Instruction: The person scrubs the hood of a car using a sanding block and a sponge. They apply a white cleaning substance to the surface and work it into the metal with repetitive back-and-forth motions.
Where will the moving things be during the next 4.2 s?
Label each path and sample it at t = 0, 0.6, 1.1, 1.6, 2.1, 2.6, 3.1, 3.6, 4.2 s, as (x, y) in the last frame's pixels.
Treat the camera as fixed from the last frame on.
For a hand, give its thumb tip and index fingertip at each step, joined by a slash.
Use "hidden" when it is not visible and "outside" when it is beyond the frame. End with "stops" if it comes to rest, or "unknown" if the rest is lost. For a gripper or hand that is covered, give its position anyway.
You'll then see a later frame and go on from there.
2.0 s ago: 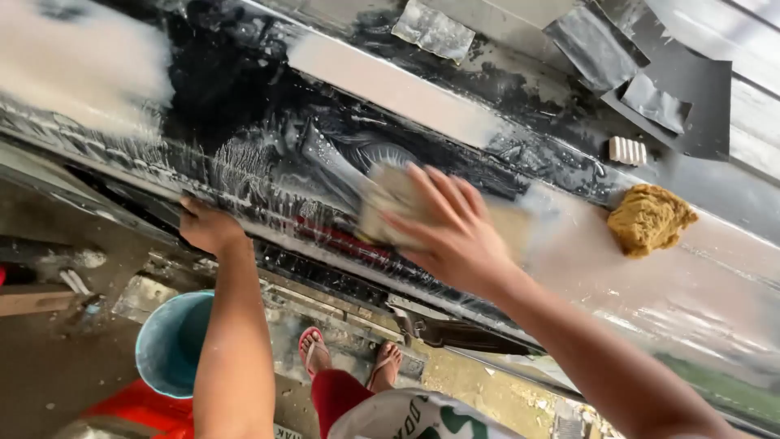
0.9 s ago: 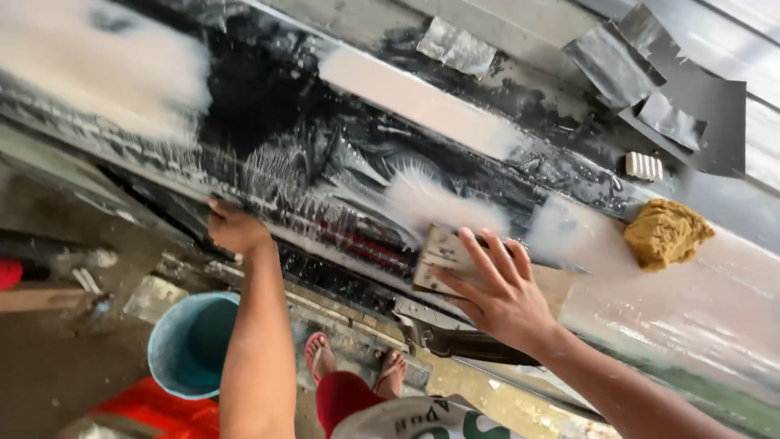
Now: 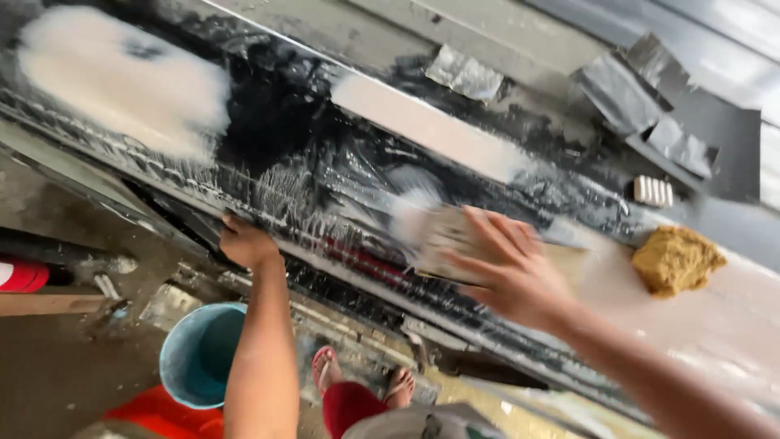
sanding block with sandpaper: (497, 259) (521, 256) (524, 256) (484, 237) (477, 243) (425, 213) (400, 178) (389, 200) (420, 228)
right hand: (460, 287)/(442, 258) (487, 291)/(463, 264) (479, 273)/(471, 236) (432, 251)/(428, 213) (427, 272)/(410, 239) (382, 241)/(360, 212) (356, 210)/(335, 178) (351, 226)/(327, 184) (379, 260)/(356, 222)

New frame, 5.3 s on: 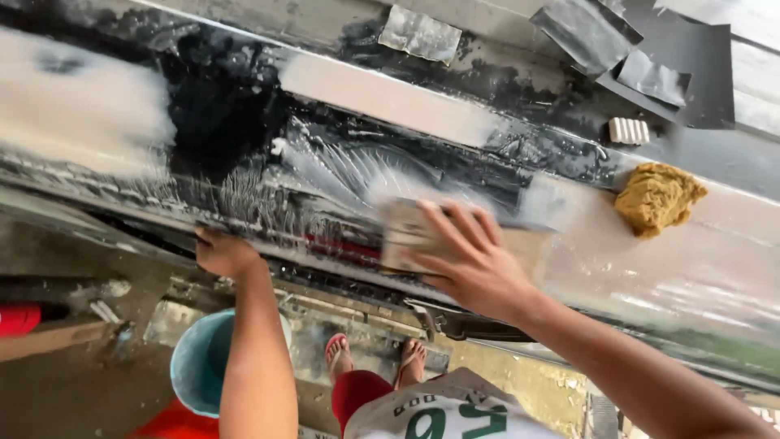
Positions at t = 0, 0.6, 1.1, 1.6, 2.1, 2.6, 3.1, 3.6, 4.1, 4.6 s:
sanding block with sandpaper: (463, 244) (527, 235) (482, 233) (384, 257) (382, 247) (413, 241) (492, 244) (518, 230) (458, 248) (431, 214)
left hand: (203, 232)/(216, 227) (204, 232)/(219, 228) (213, 232)/(212, 225) (218, 225)/(216, 221) (204, 241)/(207, 239) (209, 229)/(211, 223) (217, 231)/(211, 227) stops
right hand: (423, 277)/(405, 255) (477, 237)/(480, 198) (441, 223)/(436, 194) (339, 263)/(332, 236) (343, 270)/(325, 237) (381, 247)/(378, 215) (425, 245)/(420, 217) (471, 219)/(490, 185) (408, 236)/(419, 198) (379, 214)/(379, 169)

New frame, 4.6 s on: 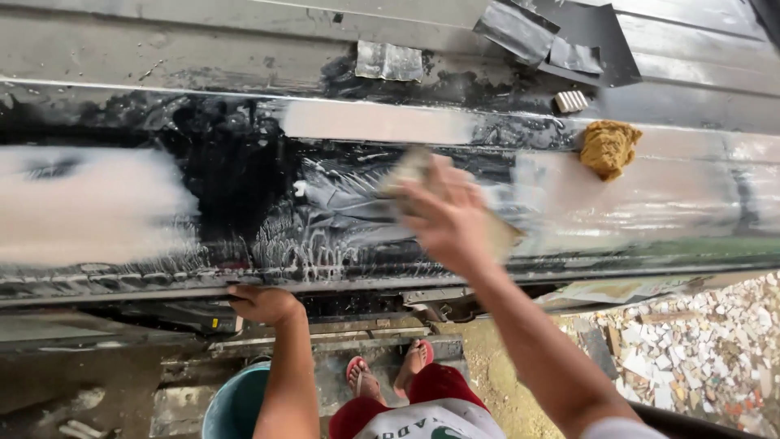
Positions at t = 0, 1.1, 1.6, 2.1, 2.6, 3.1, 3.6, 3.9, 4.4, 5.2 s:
sanding block with sandpaper: (451, 210) (488, 205) (516, 211) (507, 212) (711, 207) (706, 189) (702, 188) (702, 191) (702, 191) (710, 193)
left hand: (239, 290)/(226, 292) (239, 293)/(229, 287) (234, 295)/(227, 286) (220, 296)/(212, 300) (498, 222)/(474, 178) (409, 232)/(380, 200) (558, 243)/(535, 206) (457, 244)/(436, 212) (540, 255)/(516, 220) (555, 252)/(538, 215)
right hand: (404, 223)/(395, 185) (443, 222)/(437, 185) (478, 227)/(462, 195) (458, 244)/(449, 208) (670, 197)/(687, 168) (667, 181)/(676, 154) (665, 180)/(677, 153) (663, 181)/(675, 154) (664, 182)/(677, 153) (673, 182)/(684, 155)

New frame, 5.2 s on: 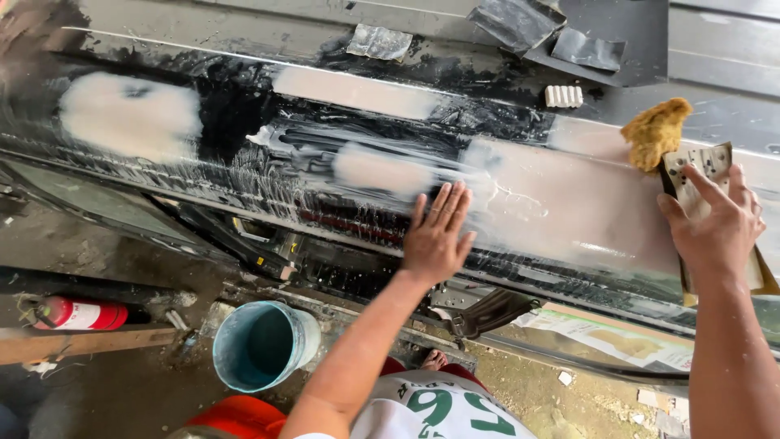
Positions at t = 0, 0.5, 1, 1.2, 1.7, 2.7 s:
sanding block with sandpaper: (713, 219) (707, 176) (449, 245) (402, 269) (310, 265) (352, 186)
yellow sponge: (654, 132) (654, 132) (654, 132) (654, 132) (619, 129) (379, 123)
left hand: (476, 233)/(467, 191) (467, 209)/(449, 164) (431, 246)/(439, 221) (394, 273)/(392, 254) (248, 257)/(312, 227) (407, 198)/(398, 169)
right hand: (664, 198)/(689, 168) (665, 159)/(699, 123) (462, 208)/(460, 158) (454, 209)/(441, 173) (592, 134)/(611, 124) (364, 122)/(354, 127)

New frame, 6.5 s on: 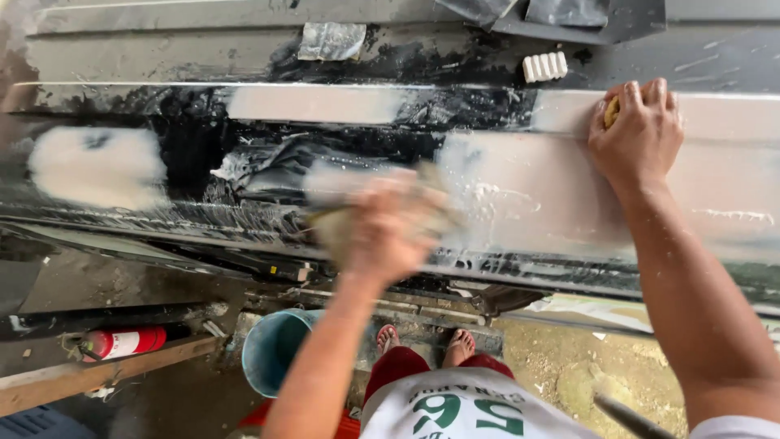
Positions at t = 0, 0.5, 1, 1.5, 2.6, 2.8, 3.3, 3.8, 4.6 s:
sanding block with sandpaper: (384, 219) (378, 235) (261, 217) (275, 236) (299, 212) (298, 209) (286, 216) (296, 230) (314, 205)
left hand: (391, 212)/(407, 181) (416, 252)/(404, 206) (282, 198)/(298, 183) (324, 217)/(284, 189) (342, 193)/(314, 165) (340, 189)/(313, 166) (327, 194)/(298, 169) (341, 209)/(314, 181) (365, 190)/(340, 160)

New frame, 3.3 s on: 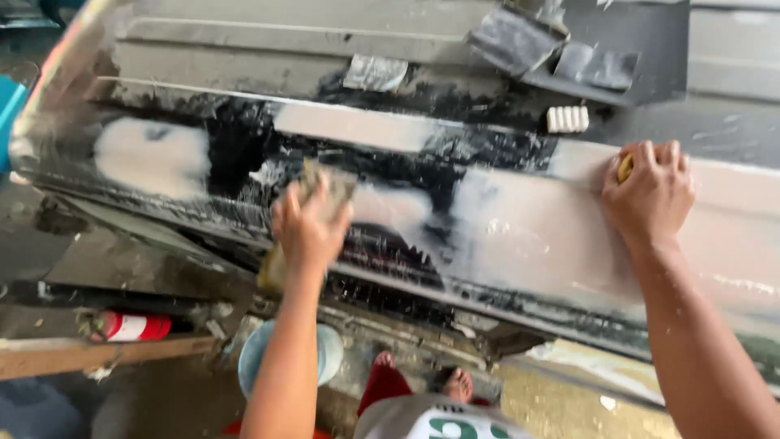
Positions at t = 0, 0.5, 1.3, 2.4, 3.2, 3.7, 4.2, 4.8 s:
sanding block with sandpaper: (307, 227) (314, 241) (334, 219) (388, 224) (393, 240) (354, 239) (325, 231) (361, 237)
left hand: (348, 212)/(325, 186) (358, 227)/(338, 198) (383, 213)/(364, 182) (439, 225)/(421, 189) (433, 243)/(422, 205) (391, 227)/(373, 202) (376, 212)/(362, 186) (408, 230)/(390, 197)

